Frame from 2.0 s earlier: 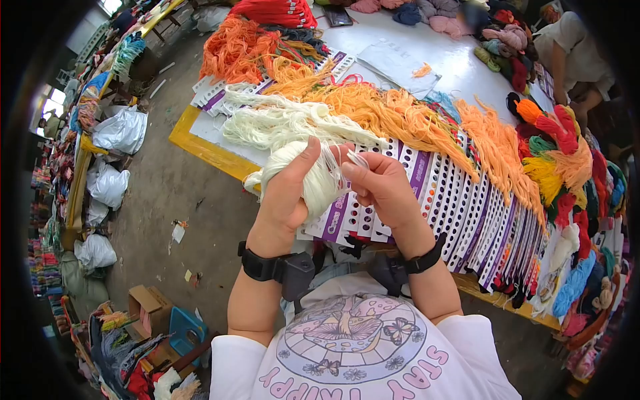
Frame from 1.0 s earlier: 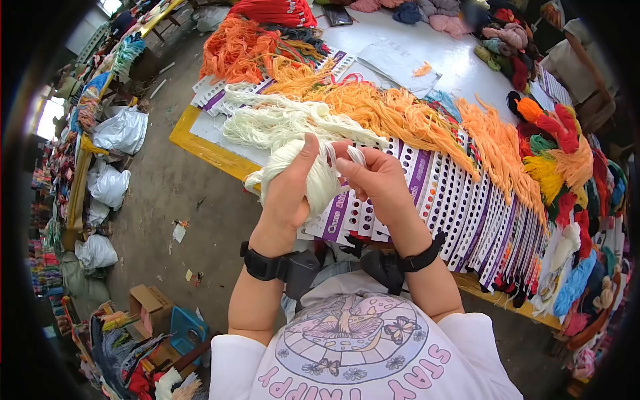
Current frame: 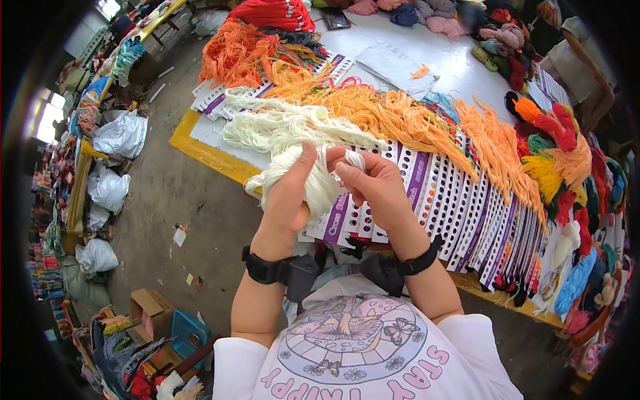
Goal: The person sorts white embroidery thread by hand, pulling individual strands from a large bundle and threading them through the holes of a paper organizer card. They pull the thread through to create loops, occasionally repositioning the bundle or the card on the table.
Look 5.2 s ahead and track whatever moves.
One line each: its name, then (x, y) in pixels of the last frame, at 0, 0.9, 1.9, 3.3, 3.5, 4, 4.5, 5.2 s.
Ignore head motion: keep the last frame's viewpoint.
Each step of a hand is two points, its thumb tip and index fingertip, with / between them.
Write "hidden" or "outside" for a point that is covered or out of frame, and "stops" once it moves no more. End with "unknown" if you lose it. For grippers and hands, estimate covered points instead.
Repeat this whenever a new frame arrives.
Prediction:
large white thread bundle: (303, 182) (301, 183) (301, 181) (328, 138) (325, 136) (301, 148) stops
thin bunch of white strands: (354, 160) (356, 162) (355, 156) (512, 175) (514, 179) (493, 174) stops
white and purple organizer card: hidden hidden hidden (412, 200) (412, 200) (412, 200) (414, 193) (418, 186)
left hand: (309, 143)/(337, 148) (317, 147)/(343, 150) (308, 146)/(331, 147) (431, 151)/(430, 152) (420, 139)/(423, 139) (404, 160)/(395, 154) (411, 146)/(406, 149) (406, 150)/(405, 152)
right hand: (343, 165)/(336, 168) (340, 167)/(339, 172) (349, 161)/(343, 166) (440, 139)/(429, 140) (435, 144)/(430, 137) (425, 152)/(422, 153) (421, 149)/(419, 147) (437, 130)/(433, 130)

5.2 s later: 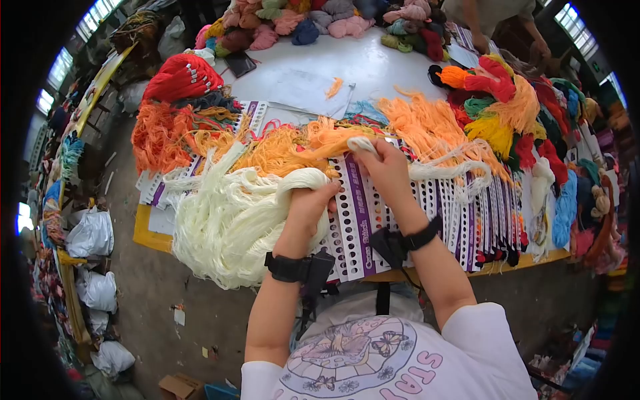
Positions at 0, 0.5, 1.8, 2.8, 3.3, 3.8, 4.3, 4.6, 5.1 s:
large white thread bundle: (245, 220) (246, 219) (252, 216) (240, 206) (228, 205) (118, 333) (120, 347) (131, 379) (232, 305)
thin bunch of white strands: (432, 171) (430, 172) (428, 175) (329, 181) (299, 186) (288, 183) (286, 184) (275, 192) (297, 187)
white and purple organizer card: (359, 217) (361, 223) (362, 232) (346, 228) (344, 232) (344, 228) (343, 227) (328, 238) (332, 225)
left hand: (337, 184)/(338, 185) (339, 183)/(340, 186) (346, 205)/(344, 196) (325, 185)/(320, 176) (282, 187)/(278, 173) unknown
right hand: (360, 153)/(357, 152) (350, 176)/(351, 174) (350, 185)/(349, 176) (342, 183)/(342, 178) (336, 190)/(339, 177) (334, 174)/(333, 170) (333, 200)/(332, 194) (308, 223)/(304, 218) (260, 313)/(252, 299)

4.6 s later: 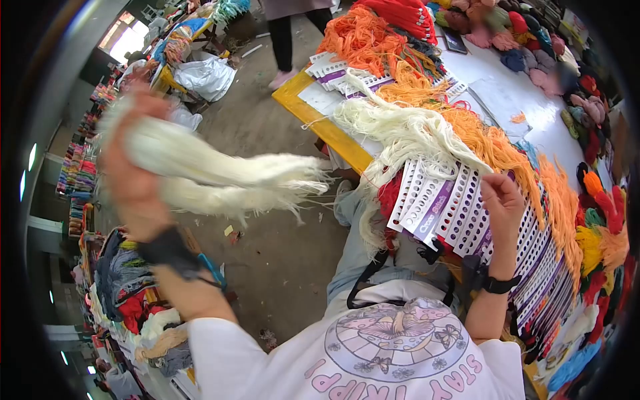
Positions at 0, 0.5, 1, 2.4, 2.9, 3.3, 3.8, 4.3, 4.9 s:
large white thread bundle: (200, 170) (395, 191) (412, 189) (422, 192) (425, 192) (416, 191) (421, 191) (421, 189) (428, 192)
thin bunch of white strands: (455, 149) (473, 160) stops
thin bunch of white strands: hidden hidden (448, 179) (463, 188) (466, 191) (466, 187) (460, 180) (464, 183) (465, 185)
left hand: (141, 103)/(139, 81) (393, 161)/(421, 163) (428, 165)/(443, 168) (435, 165)/(449, 168) (439, 168)/(451, 170) (429, 165)/(440, 168) (431, 162)/(446, 164) (427, 159)/(443, 165) (441, 172)/(447, 169)
right hand: (482, 186)/(481, 181) (402, 219)/(405, 202) (458, 190)/(449, 189) (455, 193)/(449, 194) (455, 192)/(450, 195) (462, 189)/(455, 194) (470, 183)/(456, 185) (463, 186)/(456, 192) (454, 188)/(449, 187)

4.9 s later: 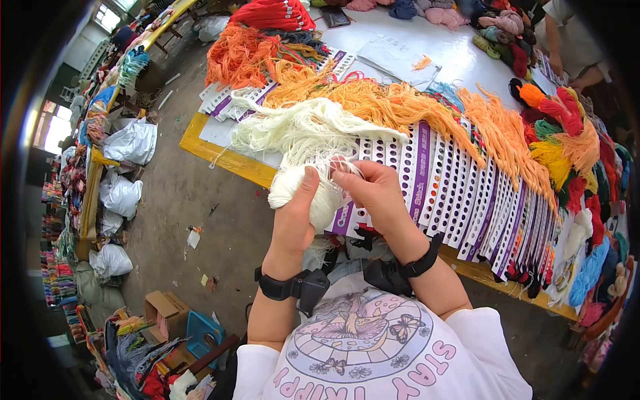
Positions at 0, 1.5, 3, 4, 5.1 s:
large white thread bundle: (308, 194) (307, 197) (302, 191) (242, 227) (348, 135)
thin bunch of white strands: (350, 167) (346, 170) (344, 166) (525, 196) (508, 137)
white and purple organizer card: (417, 172) (417, 172) (417, 172) (417, 172) (431, 183)
left hand: (311, 168)/(324, 159) (311, 172)/(330, 164) (320, 171)/(324, 160) (131, 212)/(136, 202) (445, 139)/(441, 141)
right hand: (337, 176)/(334, 176) (336, 180)/(335, 184) (342, 177)/(336, 175) (618, 208)/(621, 203) (463, 136)/(460, 139)

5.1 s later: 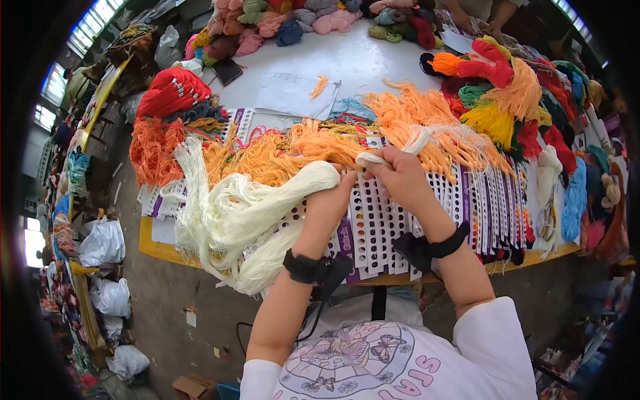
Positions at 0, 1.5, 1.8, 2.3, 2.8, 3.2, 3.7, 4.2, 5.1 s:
large white thread bundle: (255, 215) (251, 212) (254, 210) (266, 198) (274, 182) (253, 186) (263, 196) (179, 253) (214, 288)
thin bunch of white strands: (418, 143) (406, 153) (405, 155) (408, 153) (361, 165) (325, 171) (327, 151) (278, 181) (278, 181)
white and purple organizer card: (350, 228) (345, 232) (342, 232) (348, 229) (350, 227) (347, 228) (352, 227) (342, 233) (304, 232)
left hand: (351, 174)/(349, 177) (330, 182)/(323, 178) (322, 185)/(319, 187) (319, 170)/(328, 172) (295, 155)/(301, 146) (305, 170)/(301, 157) (329, 186)/(329, 176) (131, 244)/(129, 234) (221, 272)/(239, 246)
right hand: (365, 168)/(364, 170) (367, 168)/(362, 170) (367, 167)/(360, 168) (363, 182)/(362, 173) (368, 162)/(366, 156) (352, 171)/(355, 171) (357, 177)/(355, 170) (346, 199)/(345, 181) (250, 276)/(248, 274)

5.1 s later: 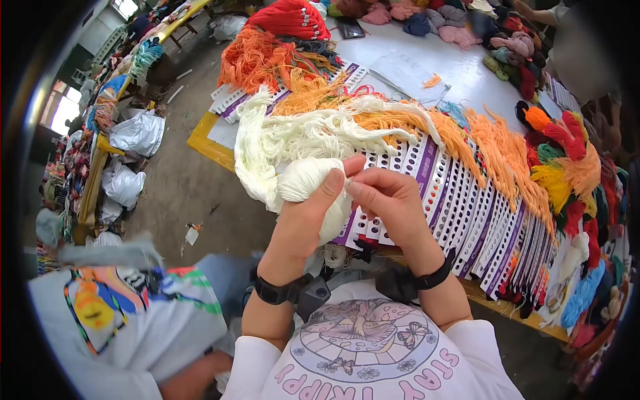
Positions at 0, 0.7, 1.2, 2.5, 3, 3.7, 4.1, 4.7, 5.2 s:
left hand: (335, 168)/(352, 159) (321, 163)/(345, 165) (325, 161)/(349, 164) (340, 172)/(346, 159) (328, 165)/(342, 162) (320, 161)/(341, 159) (324, 163)/(345, 160) (316, 161)/(337, 161) (331, 169)/(342, 162)
right hand: (353, 190)/(347, 188) (355, 179)/(349, 179) (340, 190)/(340, 188) (357, 180)/(353, 180) (369, 172)/(358, 171) (355, 178)/(350, 181) (345, 185)/(344, 186) (357, 175)/(348, 174) (352, 183)/(346, 178)

